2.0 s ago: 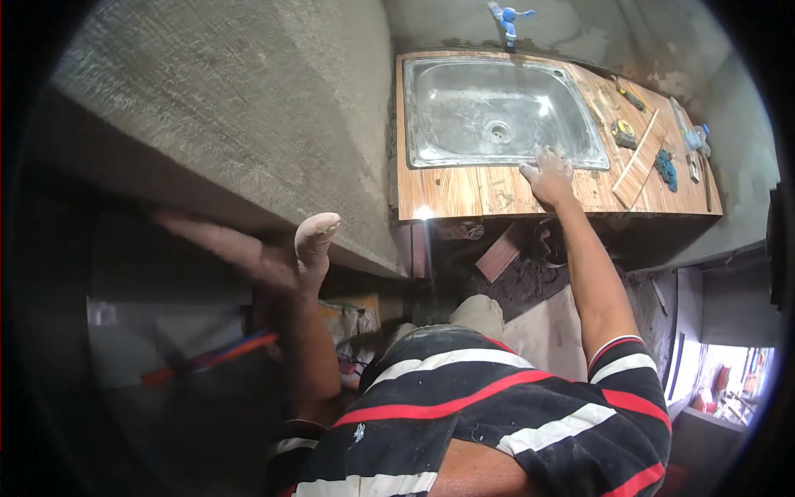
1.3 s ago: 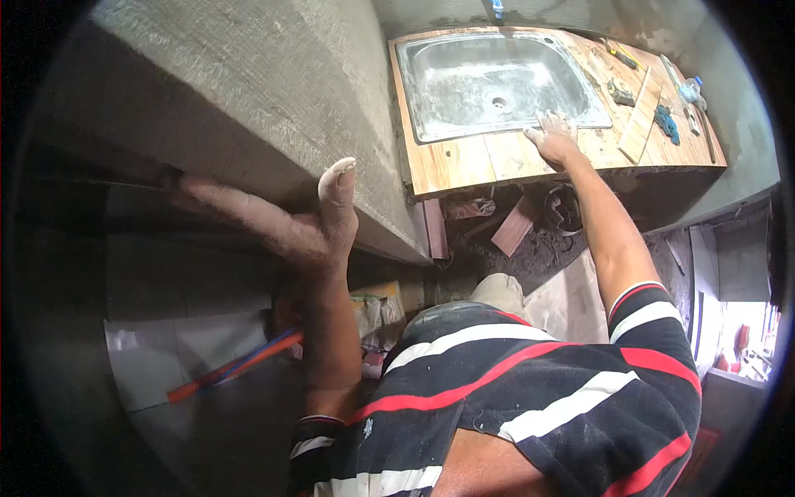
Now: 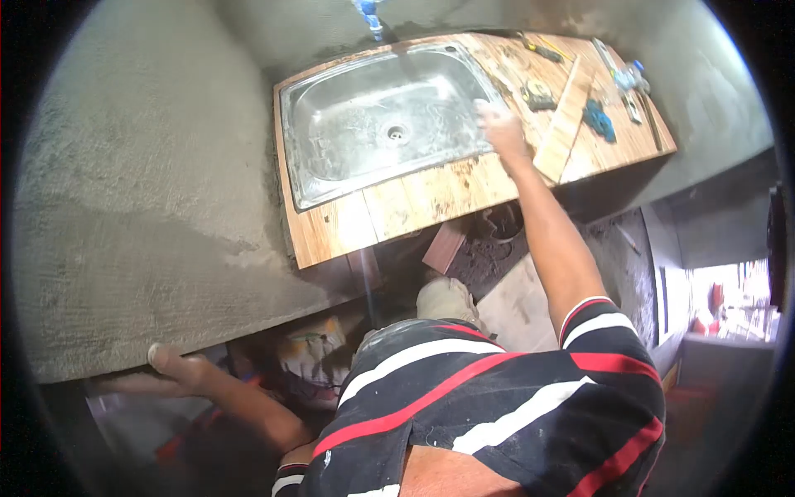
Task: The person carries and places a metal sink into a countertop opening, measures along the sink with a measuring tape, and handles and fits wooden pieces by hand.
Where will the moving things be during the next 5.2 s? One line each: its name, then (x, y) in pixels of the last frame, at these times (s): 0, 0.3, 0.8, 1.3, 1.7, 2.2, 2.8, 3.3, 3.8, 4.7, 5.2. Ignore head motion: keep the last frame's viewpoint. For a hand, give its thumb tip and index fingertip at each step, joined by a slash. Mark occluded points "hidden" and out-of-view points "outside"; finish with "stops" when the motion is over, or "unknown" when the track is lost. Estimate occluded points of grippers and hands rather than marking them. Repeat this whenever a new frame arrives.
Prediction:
left hand: (149, 344)/(95, 371) (218, 492)/(107, 423) (331, 197)/(291, 194) (302, 190)/(292, 197) (313, 174)/(295, 176) (414, 163)/(406, 151) (412, 164)/(403, 156) (409, 164)/(400, 157) (378, 179)/(355, 169) stops
right hand: (480, 108)/(476, 106) (512, 88)/(503, 95) (491, 96)/(492, 104) (485, 95)/(490, 105) (493, 90)/(491, 98) (495, 104)/(496, 118) (471, 97)/(478, 108) (466, 111)/(469, 122) (463, 113)/(465, 123) (489, 51)/(487, 59) (477, 57)/(480, 58)

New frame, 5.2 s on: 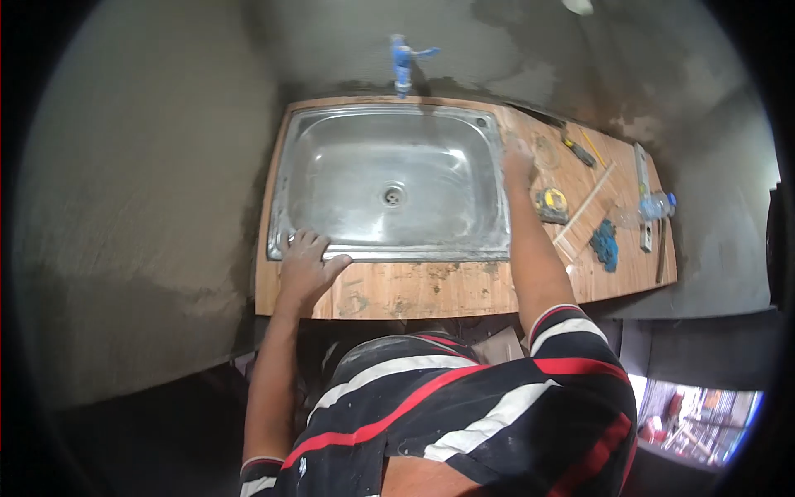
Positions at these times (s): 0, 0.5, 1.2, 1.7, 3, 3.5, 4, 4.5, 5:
left hand: (347, 259)/(328, 247) (341, 263)/(320, 247) (309, 335)/(305, 332) (304, 309)/(317, 309) (328, 317)/(324, 310) (314, 310)/(323, 307) stops
right hand: (506, 142)/(508, 143) (488, 155)/(490, 162) (446, 231)/(453, 233) stops

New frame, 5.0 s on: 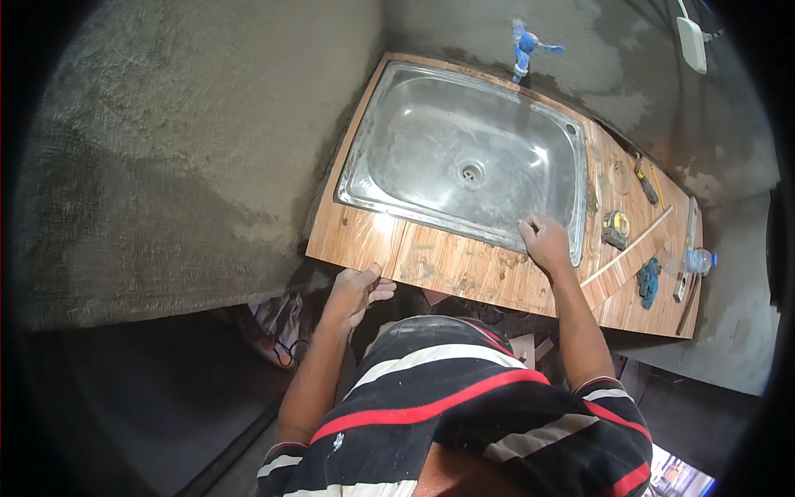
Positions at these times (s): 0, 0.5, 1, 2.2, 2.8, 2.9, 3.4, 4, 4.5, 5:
yellow and black tape measure: (615, 229) (615, 229) (615, 229) (615, 229) (615, 229) (615, 229) (614, 224) (526, 252) (488, 252) (500, 246)
left hand: (377, 266)/(386, 270) (378, 265)/(384, 263) (376, 266)/(383, 265) (377, 266)/(386, 267) (374, 266)/(384, 268) (378, 265)/(388, 269) (383, 282)/(385, 291) (483, 227)/(522, 251) (491, 276)/(481, 228) (452, 252)/(440, 217)
right hand: (524, 224)/(530, 227) (524, 225)/(529, 229) (520, 223)/(526, 227) (518, 222)/(526, 227) (518, 225)/(525, 223) (523, 223)/(529, 218) (598, 222)/(614, 211) (514, 283)/(524, 219) (511, 228)/(478, 221) (511, 241)/(489, 207)

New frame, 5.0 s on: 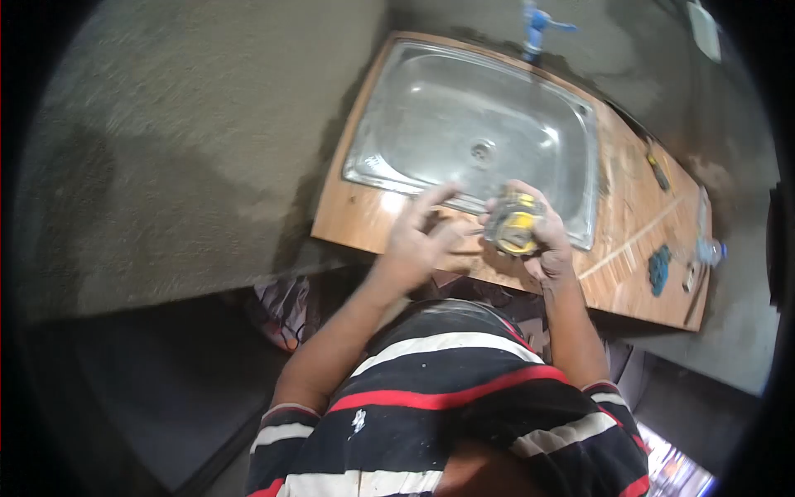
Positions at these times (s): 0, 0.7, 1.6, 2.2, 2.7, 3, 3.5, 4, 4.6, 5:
yellow and black tape measure: (515, 224) (607, 232) (621, 242) (615, 239) (608, 240) (617, 242) (619, 244) (612, 242) (618, 246) (607, 244)
left hand: (466, 228)/(453, 193) (346, 167)/(346, 163) (354, 161)/(344, 158) (378, 186)/(361, 166) (416, 203)/(395, 176) stops
right hand: (528, 218)/(503, 183) (602, 245)/(597, 209) (618, 262)/(604, 234) (610, 250)/(599, 230) (611, 253)/(601, 231) (612, 252)/(606, 239) (617, 256)/(603, 236) (617, 255)/(601, 235) (617, 256)/(603, 238) (609, 257)/(599, 233)

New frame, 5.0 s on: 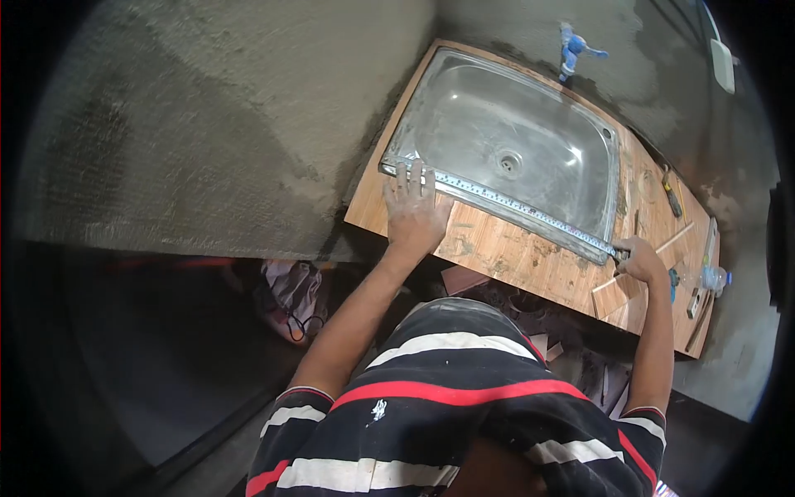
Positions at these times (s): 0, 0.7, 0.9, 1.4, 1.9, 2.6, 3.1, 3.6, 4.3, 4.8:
yellow and black tape measure: (624, 256) (626, 257) (628, 258) (630, 258) (627, 258) (624, 256) (623, 256) (625, 253) (628, 252) (647, 198)
left hand: (449, 201)/(427, 171) (448, 202)/(425, 169) (448, 201)/(431, 171) (448, 201)/(433, 172) (449, 202)/(427, 170) (419, 236)/(412, 206) (421, 199)/(420, 178) (125, 429)/(73, 313) (165, 186)/(183, 208) (167, 190)/(199, 230)
right hand: (622, 273)/(615, 250) (621, 262)/(612, 246) (626, 270)/(615, 251) (627, 271)/(615, 252) (624, 274)/(616, 249) (619, 267)/(618, 253) (624, 265)/(619, 248) (625, 260)/(621, 247) (627, 258)/(620, 243) (646, 201)/(641, 192)

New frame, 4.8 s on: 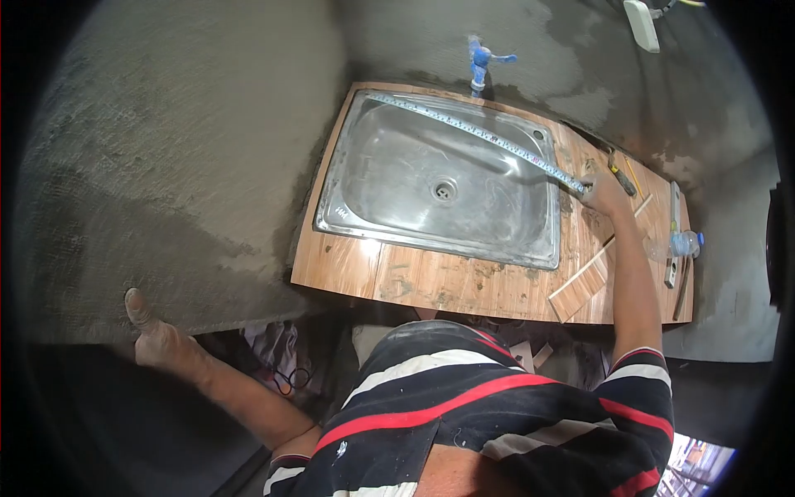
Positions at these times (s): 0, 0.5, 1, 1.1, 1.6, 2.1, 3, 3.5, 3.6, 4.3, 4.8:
yellow and black tape measure: (588, 190) (574, 155) (576, 148) (574, 148) (568, 143) (567, 140) (565, 138) (567, 149) (567, 153) (577, 201) (594, 216)
left hand: (129, 288)/(161, 316) (128, 290)/(153, 302) (136, 296)/(140, 298) (132, 292)/(149, 298) (133, 287)/(152, 302) (138, 296)/(148, 308) (137, 299)/(138, 305) (135, 286)/(150, 299) (138, 288)/(146, 306) (125, 302)/(90, 328) (135, 304)/(118, 297)
right hand: (587, 194)/(581, 185) (579, 160)/(574, 156) (576, 153)/(569, 146) (574, 150)/(569, 145) (569, 144)/(563, 141) (568, 140)/(562, 136) (568, 143)/(563, 134) (569, 149)/(561, 140) (569, 154)/(561, 143) (577, 203)/(570, 176) (589, 198)/(583, 195)

